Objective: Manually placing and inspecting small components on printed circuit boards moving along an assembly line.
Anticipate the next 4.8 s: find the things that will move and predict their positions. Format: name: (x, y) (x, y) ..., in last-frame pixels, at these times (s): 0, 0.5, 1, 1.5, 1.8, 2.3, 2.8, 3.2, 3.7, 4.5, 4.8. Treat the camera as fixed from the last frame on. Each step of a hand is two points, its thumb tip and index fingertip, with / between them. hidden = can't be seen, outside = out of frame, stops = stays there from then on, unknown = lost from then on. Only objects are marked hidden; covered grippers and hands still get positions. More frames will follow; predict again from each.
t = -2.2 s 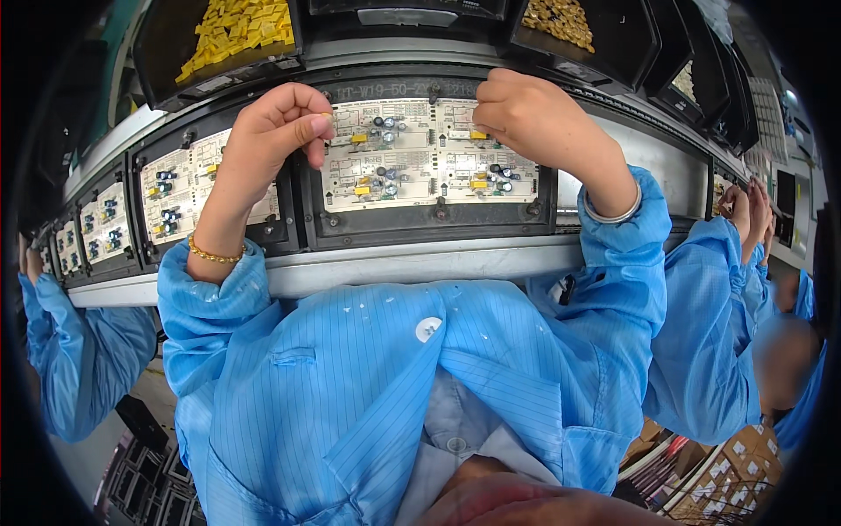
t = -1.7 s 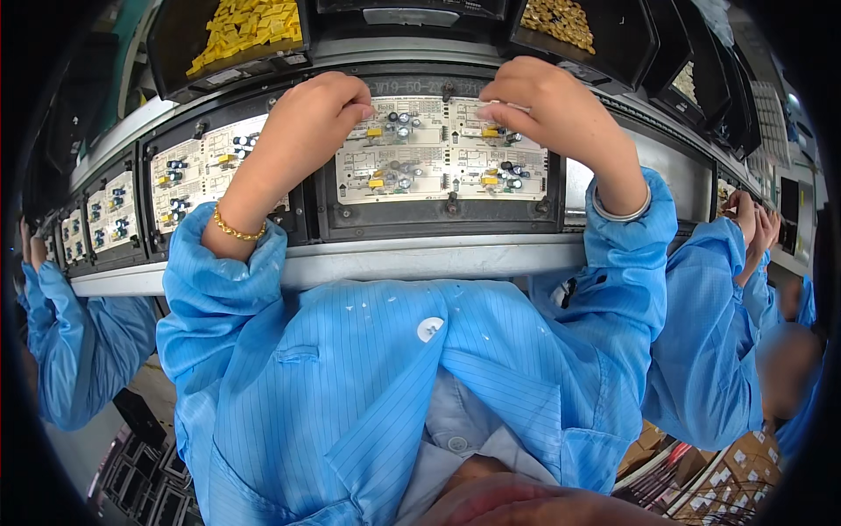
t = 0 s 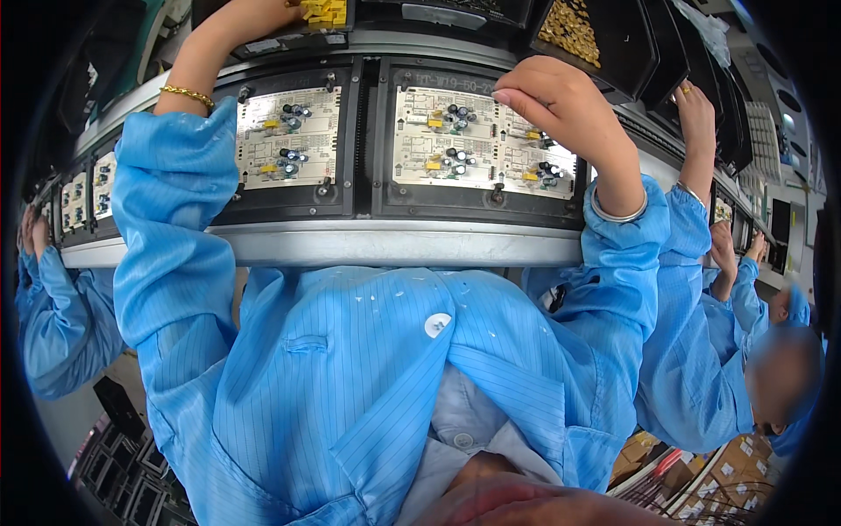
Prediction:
yellow box capacitor: hidden hidden (507, 11) (426, 115) (423, 107) (484, 105) (524, 106) (518, 112) (520, 112) (527, 110) (535, 110)
yellow box capacitor: hidden hidden hidden hidden hidden hidden (416, 97) (425, 105) (427, 103) (444, 100) hidden
left hand: (298, 10)/(283, 10) outside (503, 13)/(517, 24) (458, 71)/(482, 74) (453, 54)/(481, 60) (428, 60)/(427, 75) (418, 97)/(416, 91) (422, 100)/(420, 96) (426, 97)/(419, 94) (443, 97)/(437, 90) (440, 97)/(444, 99)

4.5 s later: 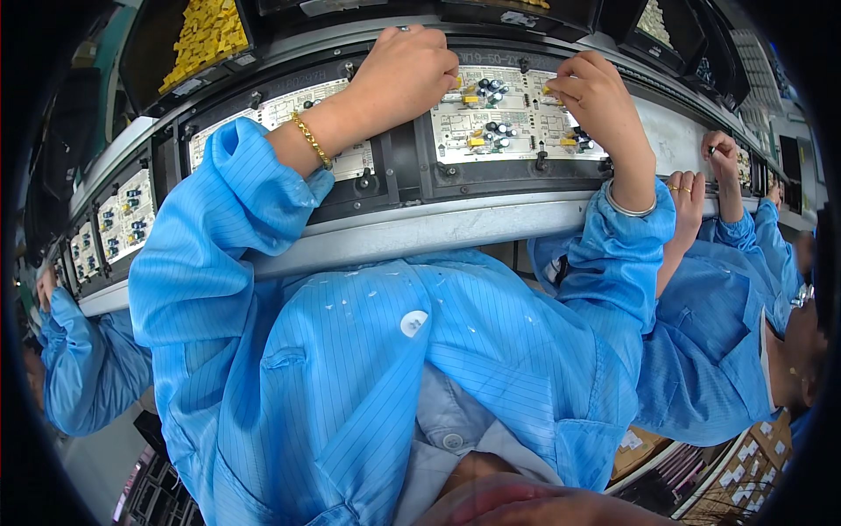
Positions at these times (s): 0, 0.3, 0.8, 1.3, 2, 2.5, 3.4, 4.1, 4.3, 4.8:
yellow box capacitor: hidden hidden hidden hidden hidden hidden hidden (450, 69) (450, 81) (459, 106)
left hand: (451, 80)/(444, 74) (448, 80)/(451, 83) (462, 78)/(448, 76) (462, 76)/(445, 75) (442, 33)/(439, 32) (207, 41)/(206, 35) (566, 34)/(553, 51) (463, 72)/(470, 74) (458, 90)/(460, 94) (458, 116)/(453, 110)
right hand: (561, 92)/(552, 82) (570, 95)/(560, 84) (567, 92)/(560, 81) (572, 85)/(568, 78) (587, 57)/(587, 48) (608, 48)/(607, 43) (598, 58)/(597, 25) (581, 88)/(578, 80) (570, 89)/(569, 80) (575, 86)/(577, 79)

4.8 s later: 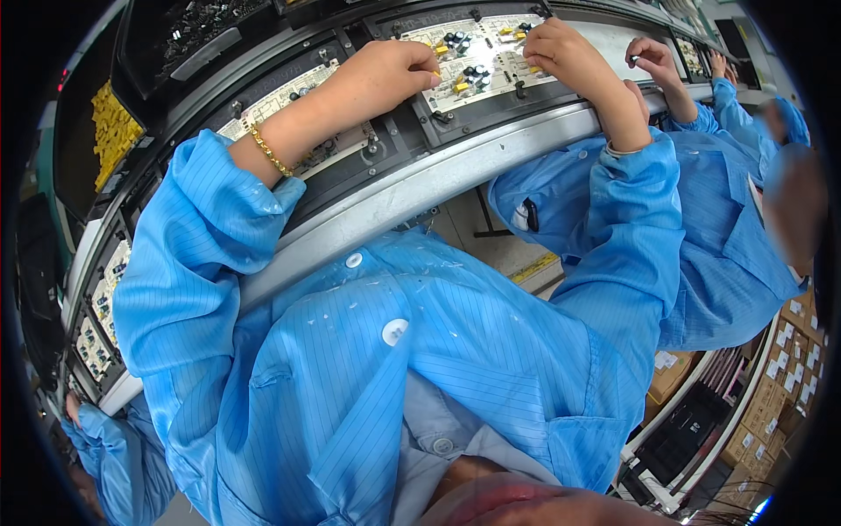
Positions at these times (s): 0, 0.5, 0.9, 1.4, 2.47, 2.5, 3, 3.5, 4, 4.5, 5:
black carrier tray with circuit boards: (296, 116) (296, 116) (296, 116) (296, 116) (319, 113) (313, 112) (305, 116) (287, 123) (315, 97) stops
left hand: (437, 81)/(431, 79) (439, 79)/(436, 76) (455, 64)/(443, 62) (448, 63)/(442, 62) (230, 233)/(244, 209) (232, 231)/(248, 206) (225, 228)/(237, 204) (203, 247)/(212, 225) (173, 118)/(181, 95) (219, 103)/(222, 106) (227, 116)/(235, 127)
right hand: (531, 60)/(531, 54) (530, 63)/(528, 57) (531, 61)/(526, 54) outside outside outside outside outside outside (223, 79)/(223, 65) (231, 94)/(222, 87)

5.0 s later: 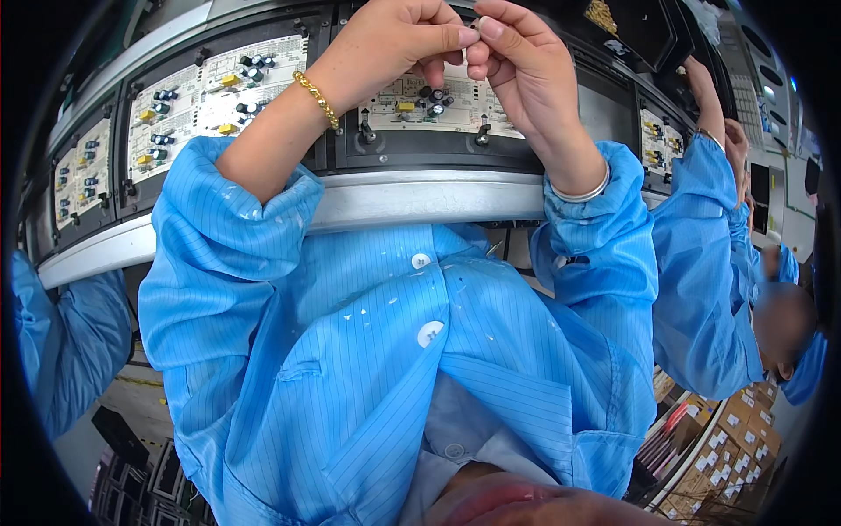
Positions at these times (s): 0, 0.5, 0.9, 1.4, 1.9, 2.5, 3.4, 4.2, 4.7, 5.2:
small black leaded component: (473, 25) (541, 59) (574, 81) (578, 71) (581, 75) hidden hidden hidden hidden hidden
small black leaded component: hidden (443, 21) (451, 45) (447, 41) (437, 37) (506, 26) (584, 114) hidden hidden hidden
left hand: (467, 35)/(460, 48) (445, 33)/(442, 42) (448, 48)/(442, 53) (443, 42)/(438, 47) (430, 39)/(426, 47) (497, 21)/(499, 40) outside outside outside outside
right hand: (494, 25)/(482, 14) (573, 25)/(561, 25) (579, 67)/(573, 66) (579, 73)/(580, 72) (582, 73)/(584, 73) (566, 42)/(568, 39) (590, 112)/(595, 114) (595, 113)/(599, 114) outside outside

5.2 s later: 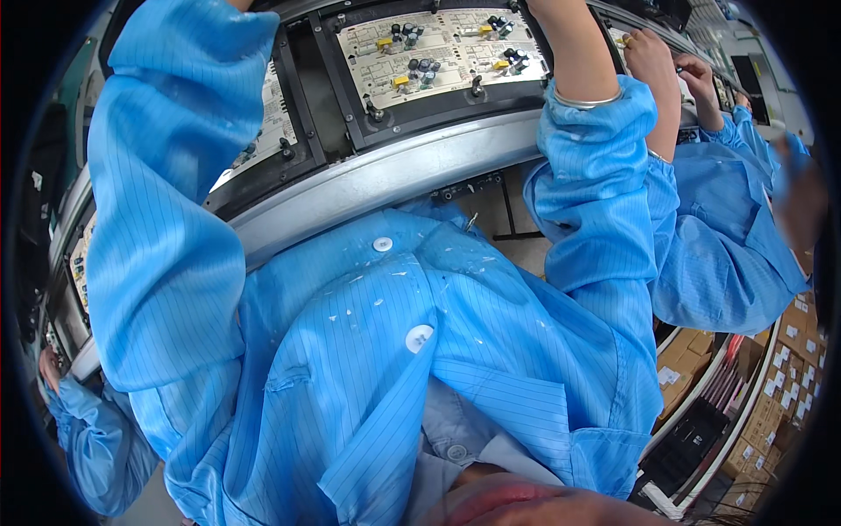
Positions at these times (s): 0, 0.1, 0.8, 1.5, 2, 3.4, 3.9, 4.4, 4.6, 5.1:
black carrier tray with circuit boards: (447, 55) (447, 55) (447, 55) (447, 55) (447, 55) (502, 64) (500, 66) (470, 66) (451, 71) (397, 89)
left hand: outside outside outside outside (448, 6)/outside (417, 127)/(439, 120) (426, 130)/(437, 124) (383, 140)/(395, 134) (354, 151)/(366, 146) (306, 171)/(310, 168)
right hand: outside outside outside (490, 32)/(498, 39) (494, 31)/(502, 38) (533, 78)/(534, 78) (548, 70)/(554, 72) (571, 51)/(577, 49) (571, 27)/(572, 24) outside

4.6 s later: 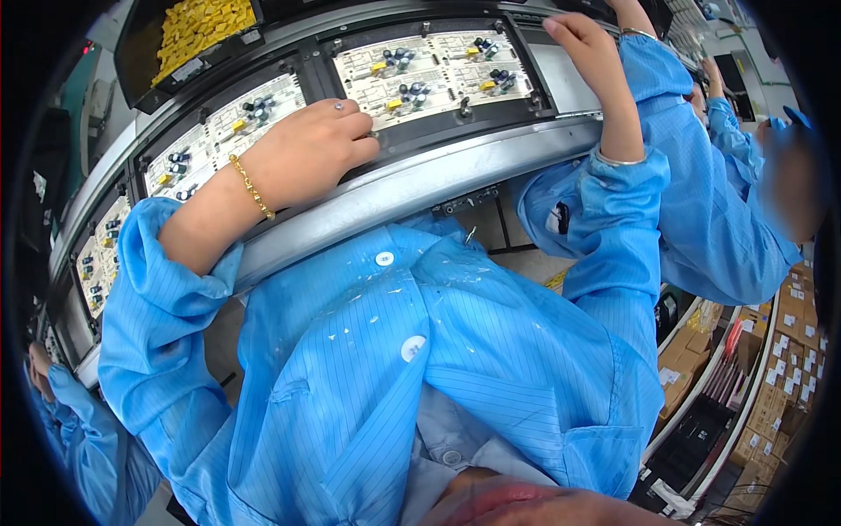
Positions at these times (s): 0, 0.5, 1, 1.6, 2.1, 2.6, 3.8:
black carrier tray with circuit boards: (434, 75) (385, 95) (371, 100) (395, 101) stops
tan disc capacitor: hidden hidden hidden hidden (450, 32) (418, 58) (424, 85)
tan disc capacitor: hidden hidden hidden hidden hidden (316, 81) (320, 105)
left hand: (342, 158)/(353, 152) (295, 179)/(299, 176) (267, 163)/(278, 159) (370, 23)/(404, 37) (312, 64)/(330, 60) (319, 85)/(323, 81) (317, 106)/(314, 102)
right hand: (548, 24)/(549, 21) outside outside (393, 31)/(387, 20) (453, 23)/(441, 33) (421, 57)/(416, 58) (429, 77)/(421, 70)

